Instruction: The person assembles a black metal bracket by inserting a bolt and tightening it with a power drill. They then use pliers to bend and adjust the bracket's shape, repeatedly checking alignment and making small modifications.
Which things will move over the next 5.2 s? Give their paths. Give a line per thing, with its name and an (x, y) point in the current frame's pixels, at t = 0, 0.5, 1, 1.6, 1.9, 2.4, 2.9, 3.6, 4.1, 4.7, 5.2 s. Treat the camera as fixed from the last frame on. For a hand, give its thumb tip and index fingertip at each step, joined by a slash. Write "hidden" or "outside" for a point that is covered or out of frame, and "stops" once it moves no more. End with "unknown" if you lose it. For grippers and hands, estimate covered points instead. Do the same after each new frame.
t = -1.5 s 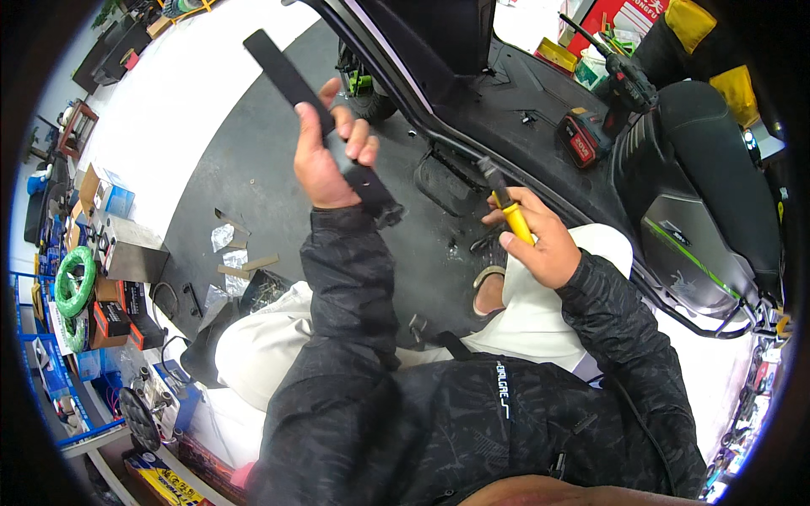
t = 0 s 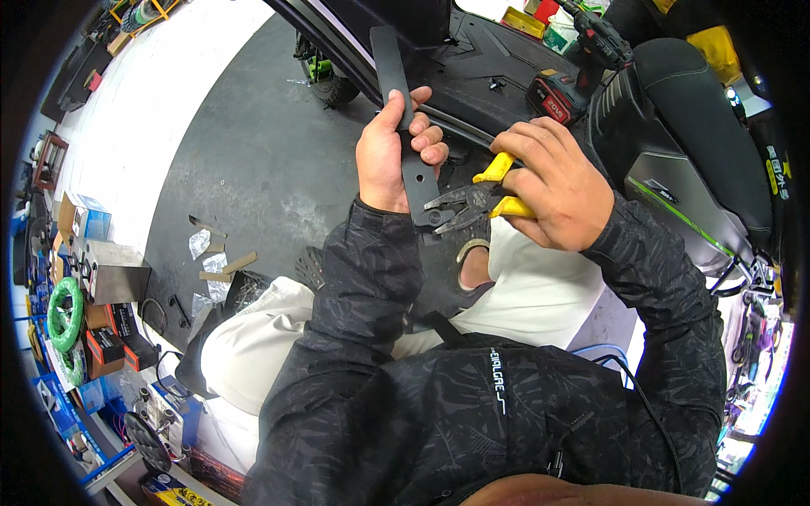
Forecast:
black bent metal bracket: (405, 129) (380, 121) (383, 126) (378, 127) (341, 133) (337, 105) (353, 102) (385, 134) (384, 137) (393, 136) (397, 138)
yellow-handled pliers: (494, 192) (503, 186) (501, 189) (480, 191) (451, 185) (409, 203) (416, 220) (473, 181) (474, 186) (481, 193) (476, 196)
left hand: (393, 91)/(426, 92) (359, 97)/(389, 92) (369, 96)/(391, 94) (374, 103)/(387, 108) (333, 108)/(338, 116) (350, 104)/(336, 100) (365, 95)/(353, 94) (383, 100)/(402, 103) (381, 100)/(399, 104) (395, 100)/(410, 107) (395, 103)/(408, 114)
right hand: (518, 213)/(507, 180) (527, 204)/(499, 147) (522, 200)/(497, 157) (498, 204)/(481, 162) (464, 206)/(457, 166) (407, 226)/(411, 223) (410, 247)/(406, 241) (498, 183)/(461, 137) (499, 192)/(464, 143) (503, 202)/(472, 156) (493, 205)/(471, 167)

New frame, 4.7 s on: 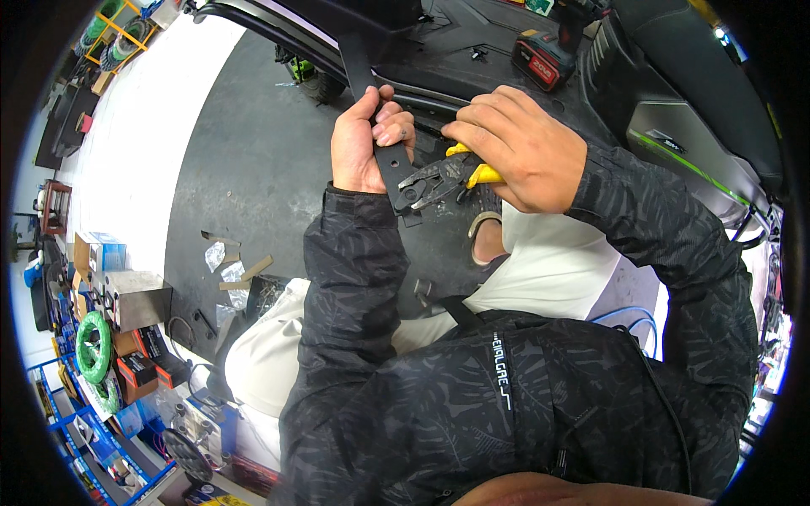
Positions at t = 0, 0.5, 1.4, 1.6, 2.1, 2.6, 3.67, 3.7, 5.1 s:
black bent metal bracket: (376, 121) (381, 123) (312, 80) (328, 74) (270, 177) (388, 208) (365, 98) (363, 95) (371, 202)
yellow-handled pliers: (471, 164) (469, 169) (395, 192) (390, 199) (434, 90) (452, 95) (476, 125) (489, 129) (447, 84)
left hand: (371, 87)/(387, 90) (373, 89)/(388, 98) (324, 89)/(315, 90) (333, 79)/(315, 74) (184, 161)/(299, 90) (404, 216)/(406, 244) (345, 128)/(330, 107) (338, 124)/(326, 100) (380, 206)/(392, 235)
right hand: (497, 171)/(454, 128) (489, 175)/(457, 139) (388, 214)/(387, 213) (383, 217)/(380, 219) (435, 106)/(430, 64) (461, 108)/(449, 70) (470, 156)/(437, 137) (489, 165)/(450, 144) (457, 111)/(452, 41)

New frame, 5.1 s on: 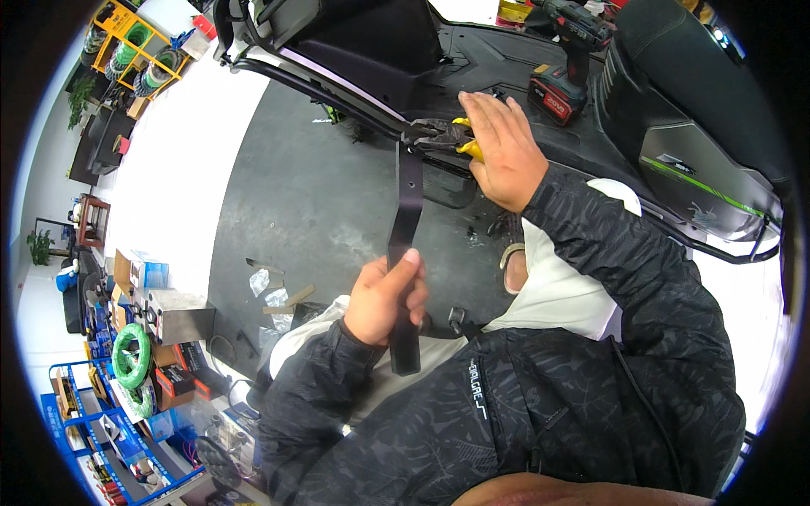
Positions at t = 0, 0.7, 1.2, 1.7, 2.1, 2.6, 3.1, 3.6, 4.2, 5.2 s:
black bent metal bracket: (402, 247) (401, 235) (404, 232) (407, 230) (415, 230) (419, 224) (411, 215) (412, 222) (408, 224) (415, 224)
yellow-handled pliers: (464, 137) (457, 141) (466, 138) (462, 143) (457, 142) (455, 140) (448, 125) (437, 126) (443, 122) (440, 132)
right hand: (476, 159)/(465, 97) (472, 159)/(456, 96) (479, 155)/(467, 95) (476, 158)/(461, 111) (465, 160)/(458, 119) (467, 158)/(458, 118) (459, 146)/(449, 106) (451, 138)/(437, 96) (460, 137)/(446, 90) (452, 149)/(444, 107)

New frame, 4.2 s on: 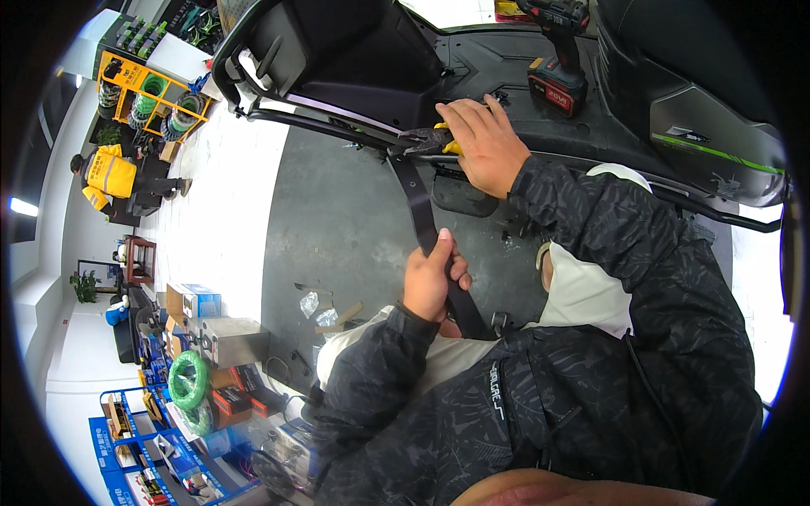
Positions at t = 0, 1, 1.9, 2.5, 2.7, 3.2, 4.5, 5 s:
black bent metal bracket: (428, 240) (435, 239) (451, 268) (460, 281) (458, 283) (457, 285) (495, 247) (446, 211)
yellow-handled pliers: (447, 139) (445, 149) (448, 192) (454, 225) (456, 222) (464, 220) (522, 221) (528, 195)
left hand: (444, 230)/(454, 251) (450, 230)/(458, 252) (408, 211)/(430, 211) (415, 210)/(432, 213) (413, 211)/(429, 214) (412, 210)/(427, 211) (515, 276)/(511, 281) (440, 238)/(423, 221)
right hand: (466, 149)/(442, 108) (461, 163)/(443, 125) (455, 207)/(445, 178) (474, 237)/(450, 202) (490, 238)/(457, 192) (506, 236)/(469, 184) (520, 286)/(512, 234) (590, 254)/(522, 249)

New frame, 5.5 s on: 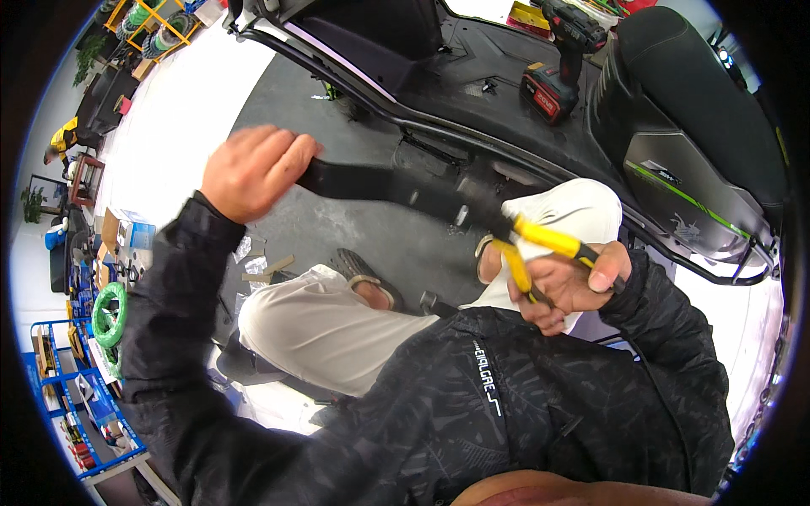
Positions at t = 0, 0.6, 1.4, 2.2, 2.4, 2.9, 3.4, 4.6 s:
black bent metal bracket: (354, 181) (269, 178) (276, 189) (287, 173) (289, 175) (308, 176) (328, 183) (289, 188)
yellow-handled pliers: (521, 240) (470, 246) (451, 245) (447, 238) (450, 243) (452, 254) (458, 264) (437, 251)
left hand: (299, 162)/(311, 139) (153, 111)/(194, 75) (146, 100)/(183, 82) (177, 84)/(222, 56) (192, 79)/(231, 54) (225, 65)/(252, 66) (281, 100)/(305, 101) (213, 125)/(244, 109)
right hand: (595, 294)/(509, 300) (511, 323)/(462, 260) (469, 311)/(454, 238) (469, 303)/(456, 237) (471, 308)/(453, 251) (468, 318)/(446, 263) (469, 321)/(444, 262) (486, 278)/(458, 202)

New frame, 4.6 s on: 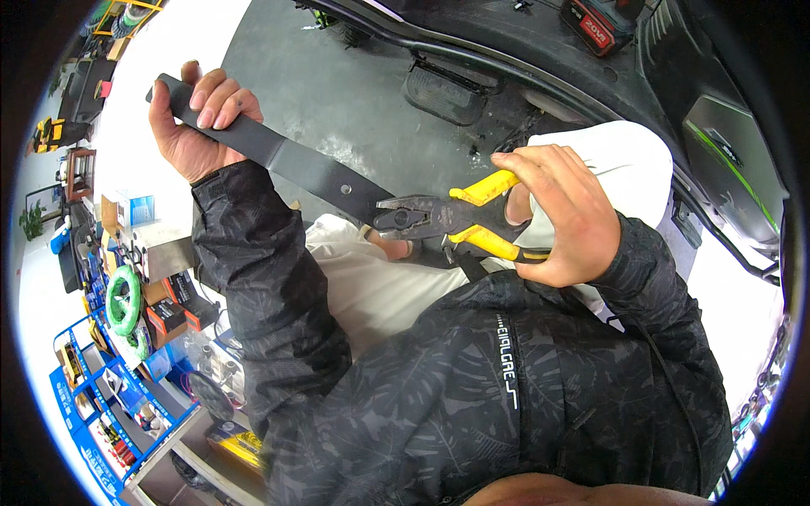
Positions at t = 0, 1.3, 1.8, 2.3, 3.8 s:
black bent metal bracket: (268, 149) (317, 107) (312, 132) (312, 139) (426, 112)
yellow-handled pliers: (471, 218) (504, 173) (489, 197) (488, 207) (470, 114)
left hand: (153, 100)/(190, 66) (224, 59)/(225, 64) (230, 68)/(247, 66) (230, 67)/(248, 66) (419, 115)/(444, 151)
right hand: (529, 249)/(502, 157) (548, 264)/(476, 185) (515, 278)/(478, 178) (512, 280)/(484, 182) (482, 225)/(457, 120)

